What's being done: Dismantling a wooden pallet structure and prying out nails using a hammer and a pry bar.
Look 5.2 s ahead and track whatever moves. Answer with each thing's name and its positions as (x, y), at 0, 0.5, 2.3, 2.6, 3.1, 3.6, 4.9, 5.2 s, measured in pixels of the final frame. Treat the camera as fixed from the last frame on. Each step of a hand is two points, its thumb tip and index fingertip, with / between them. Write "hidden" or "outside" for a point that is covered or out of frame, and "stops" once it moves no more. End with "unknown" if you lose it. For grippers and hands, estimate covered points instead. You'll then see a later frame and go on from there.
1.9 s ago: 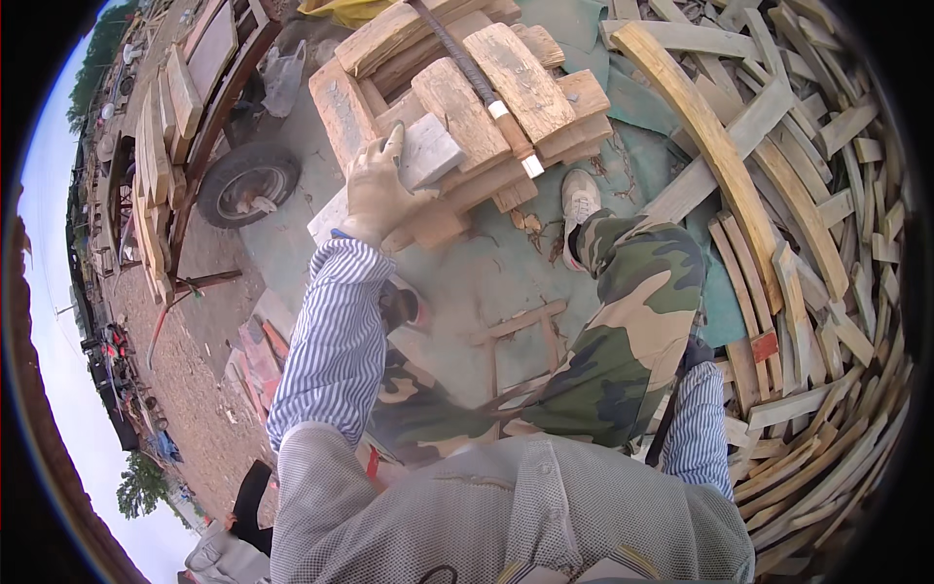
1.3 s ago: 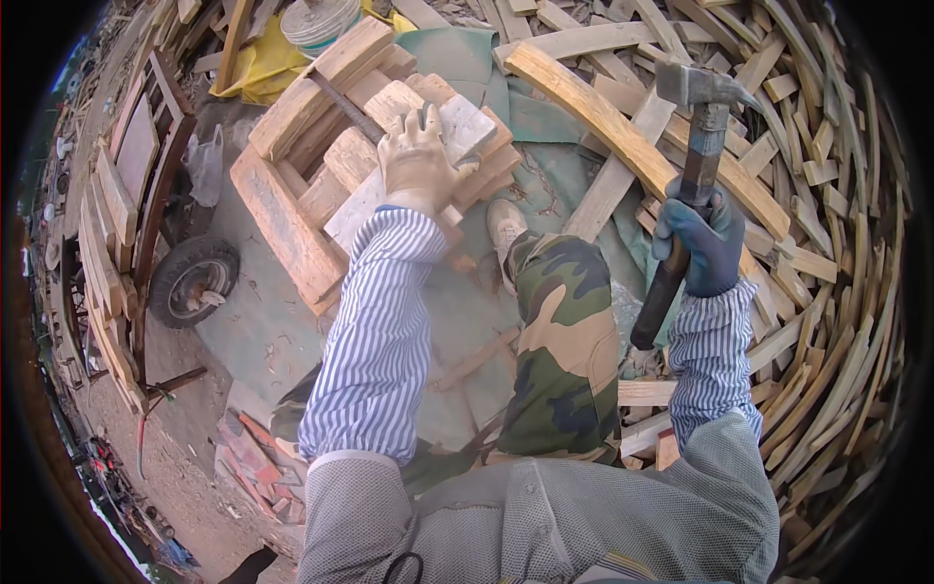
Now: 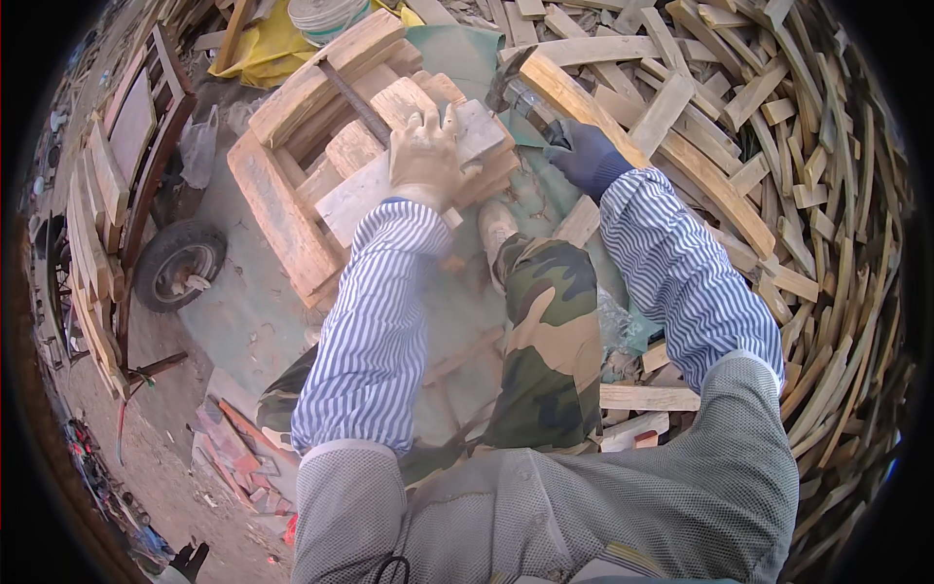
claw hammer: (534, 111) (529, 127) (692, 265) (413, 309) (369, 244) (356, 229) (368, 197) (364, 196)
short grey wooden board: (409, 175) (406, 173) (253, 267) (269, 256) (277, 256) (302, 248) (309, 229) (310, 239)
left hand: (479, 169)/(442, 111) (474, 172)/(440, 113) (244, 269)/(233, 258) (277, 266)/(254, 250) (282, 276)/(258, 247) (263, 198)/(240, 184) (234, 190)/(219, 176) (238, 199)/(217, 183)
right hand: (562, 140)/(571, 124) (541, 174)/(561, 159) (651, 324)/(647, 308) (454, 397)/(452, 378) (434, 317)/(439, 308) (421, 290)/(426, 281) (406, 245)/(420, 242) (412, 251)/(427, 246)

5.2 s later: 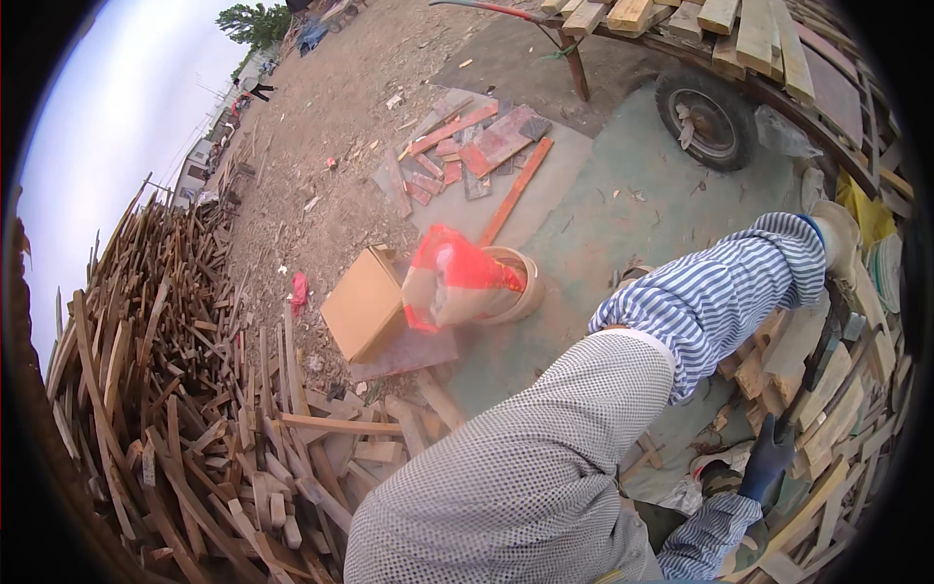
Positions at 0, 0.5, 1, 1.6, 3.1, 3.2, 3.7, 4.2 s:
claw hammer: (811, 377) (772, 329) (783, 331) (766, 327) (769, 331) (772, 336) (765, 403) (783, 420)
short grey wooden board: (800, 336) (776, 295) (804, 305) (797, 307) (810, 313) (810, 312) (798, 341) (807, 337)
left hand: (841, 284)/(840, 246) (817, 254)/(813, 213) (840, 271)/(837, 239) (827, 261)/(832, 239) (847, 279)/(845, 246) (849, 283)/(846, 250) (852, 307)/(855, 296) (867, 319)/(865, 302)
right hand: (771, 415)/(769, 424) (746, 376)/(749, 387) (755, 384)/(756, 390) (750, 371)/(755, 371) (747, 365)/(747, 365) (745, 370)/(747, 371) (700, 446)/(697, 449) (712, 461)/(708, 460)

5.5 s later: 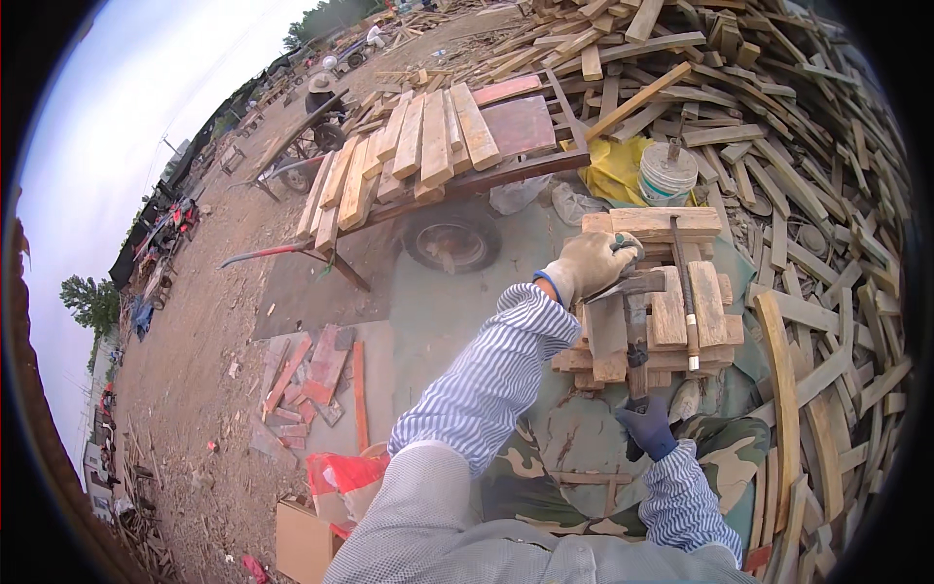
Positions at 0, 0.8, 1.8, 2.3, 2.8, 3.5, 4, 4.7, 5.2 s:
claw hammer: (638, 347) (641, 361) (662, 317) (625, 301) (609, 273) (629, 274) (573, 332) (632, 332) (668, 336)
short grey wooden board: (607, 324) (618, 353) (617, 366) (606, 373) (579, 364) (585, 364) (572, 353) (585, 359) (514, 322)
left hand: (629, 254)/(631, 253) (576, 281)/(572, 267) (612, 396)/(603, 386) (603, 394)/(581, 388) (570, 390)/(556, 380) (574, 381)/(557, 372) (563, 385)/(559, 375) (576, 373)/(564, 367) (516, 359)/(505, 338)
right hand: (617, 412)/(621, 414) (632, 393)/(621, 393) (679, 300)/(657, 311) (613, 280)/(612, 265) (602, 213)/(601, 217) (632, 266)/(623, 258) (544, 362)/(548, 345) (658, 318)/(656, 308) (698, 298)/(699, 292)

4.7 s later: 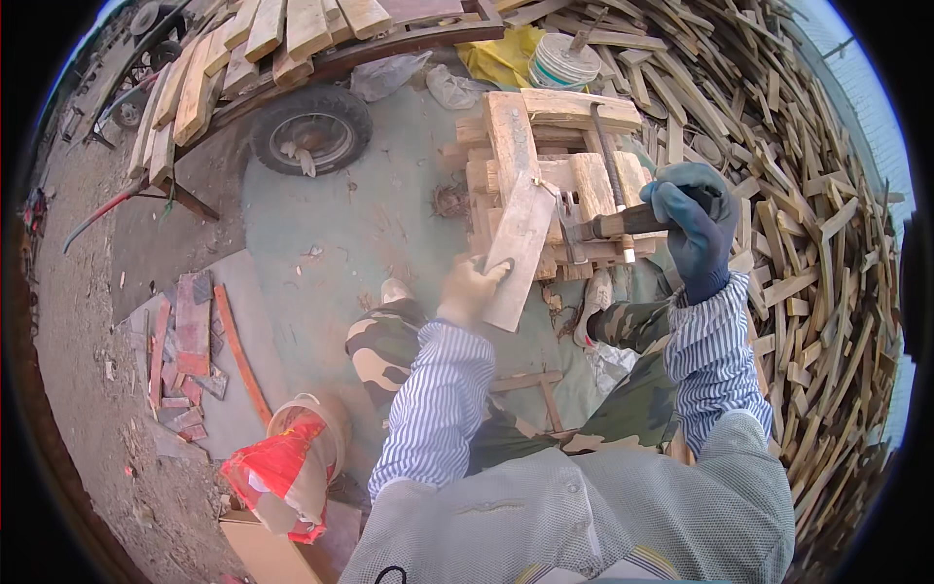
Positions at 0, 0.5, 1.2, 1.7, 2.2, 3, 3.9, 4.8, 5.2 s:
claw hammer: (628, 222) (630, 225) (630, 215) (607, 193) (602, 193) (606, 197) (600, 198) (657, 278) (694, 348)
short grey wooden board: (517, 251) (456, 213) (222, 99) (199, 127) (203, 89) (221, 74) (233, 63) hidden hidden
left hand: (505, 269)/(483, 262) (450, 264)/(423, 238) (218, 170)/(217, 160) (183, 181)/(186, 182) (175, 137)/(180, 137) (204, 130)/(204, 140) (301, 151)/(309, 144) (675, 336)/(676, 309) (670, 255)/(661, 242)
right hand: (664, 208)/(657, 196) (665, 186)/(665, 181) (667, 186)/(662, 178) (637, 145)/(633, 142) (636, 145)/(635, 147) (639, 173)/(639, 172) (617, 237)/(619, 221) (636, 372)/(637, 336) (670, 392)/(671, 390)

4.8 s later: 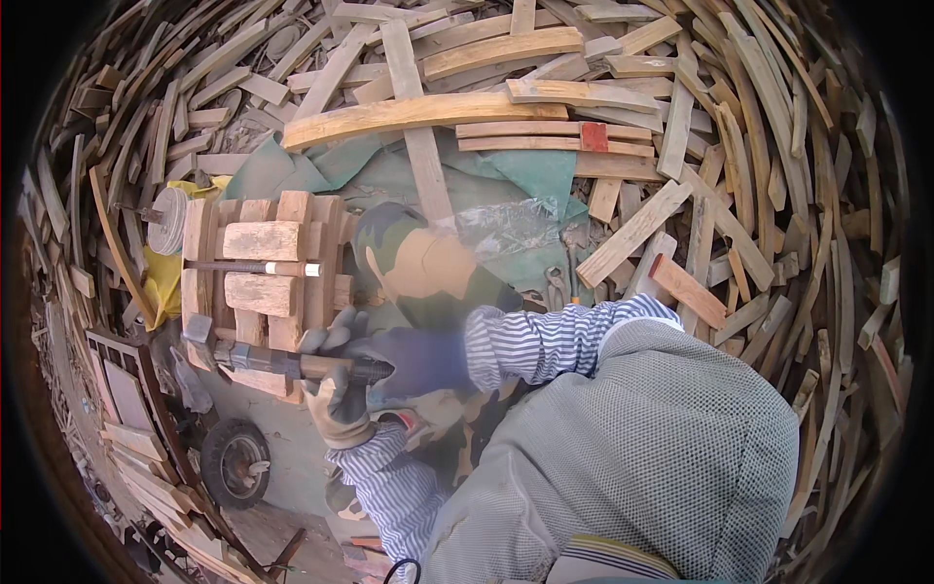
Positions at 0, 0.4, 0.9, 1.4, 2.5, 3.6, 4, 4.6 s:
claw hammer: (285, 364) (430, 193) (544, 262) (533, 248) (544, 270) (579, 277) (627, 350) (584, 261)
long yellowish wooden plank: (423, 111) (423, 111) (423, 111) (423, 111) (423, 111) (423, 111) (401, 104) (203, 281)
clear plastic wrapper: (506, 226) (506, 226) (506, 226) (506, 226) (478, 221) (508, 231) (561, 284) (496, 212)
left hand: (333, 373)/(322, 323) (270, 321)/(270, 299) (286, 272)/(289, 262) (342, 178)/(341, 172) (399, 216)/(401, 214) (342, 166)/(347, 170) (324, 103)/(330, 111) (172, 365)/(178, 362)
right hand: (376, 401)/(355, 362) (474, 245)/(480, 230) (551, 288)/(559, 287) (546, 271)/(556, 262) (558, 302)/(565, 299) (595, 295)/(599, 293) (624, 379)/(627, 379) (594, 302)/(597, 294)

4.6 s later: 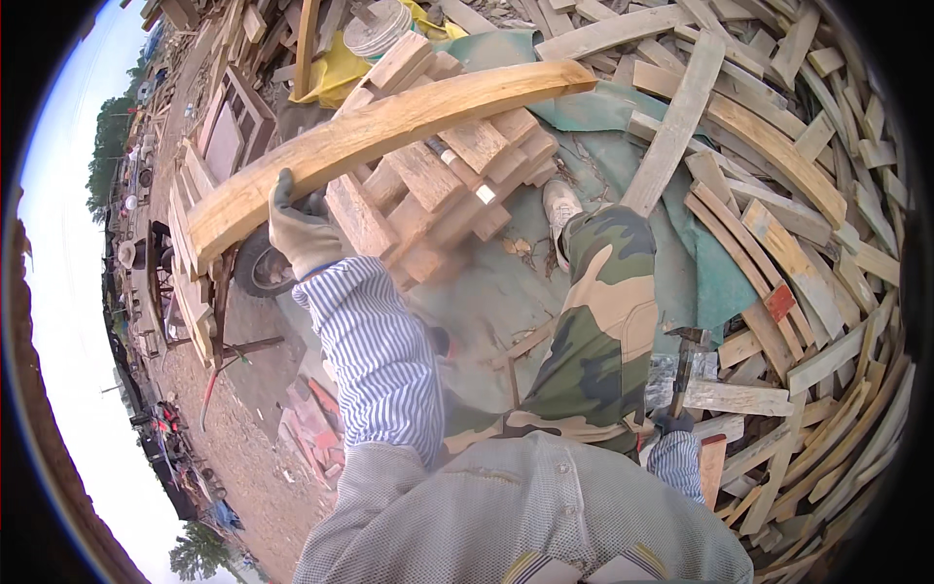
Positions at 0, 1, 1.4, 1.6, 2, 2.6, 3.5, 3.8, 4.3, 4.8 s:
claw hammer: (682, 380) (641, 288) (614, 278) (618, 273) (614, 280) (601, 284) (617, 287) (616, 275) (654, 74) (629, 76)
long yellowish wooden plank: (382, 126) (385, 172) (368, 174) (350, 194) (336, 194) (383, 135) (371, 162) (375, 179) stops
left hand: (290, 168)/(299, 165) (355, 289)/(342, 254) (339, 276)/(332, 256) (312, 275)/(313, 263) (323, 280)/(304, 271) (427, 141)/(389, 111) (376, 166)/(363, 145) (401, 187)/(382, 157) stops
right hand: (655, 415)/(663, 412) (619, 338)/(623, 335) (600, 327)/(606, 327) (605, 322)/(611, 322) (600, 323)/(605, 322) (587, 339)/(593, 339) (598, 336)/(601, 335) (607, 320)/(608, 319) (629, 61)/(634, 59) (593, 68)/(596, 78)

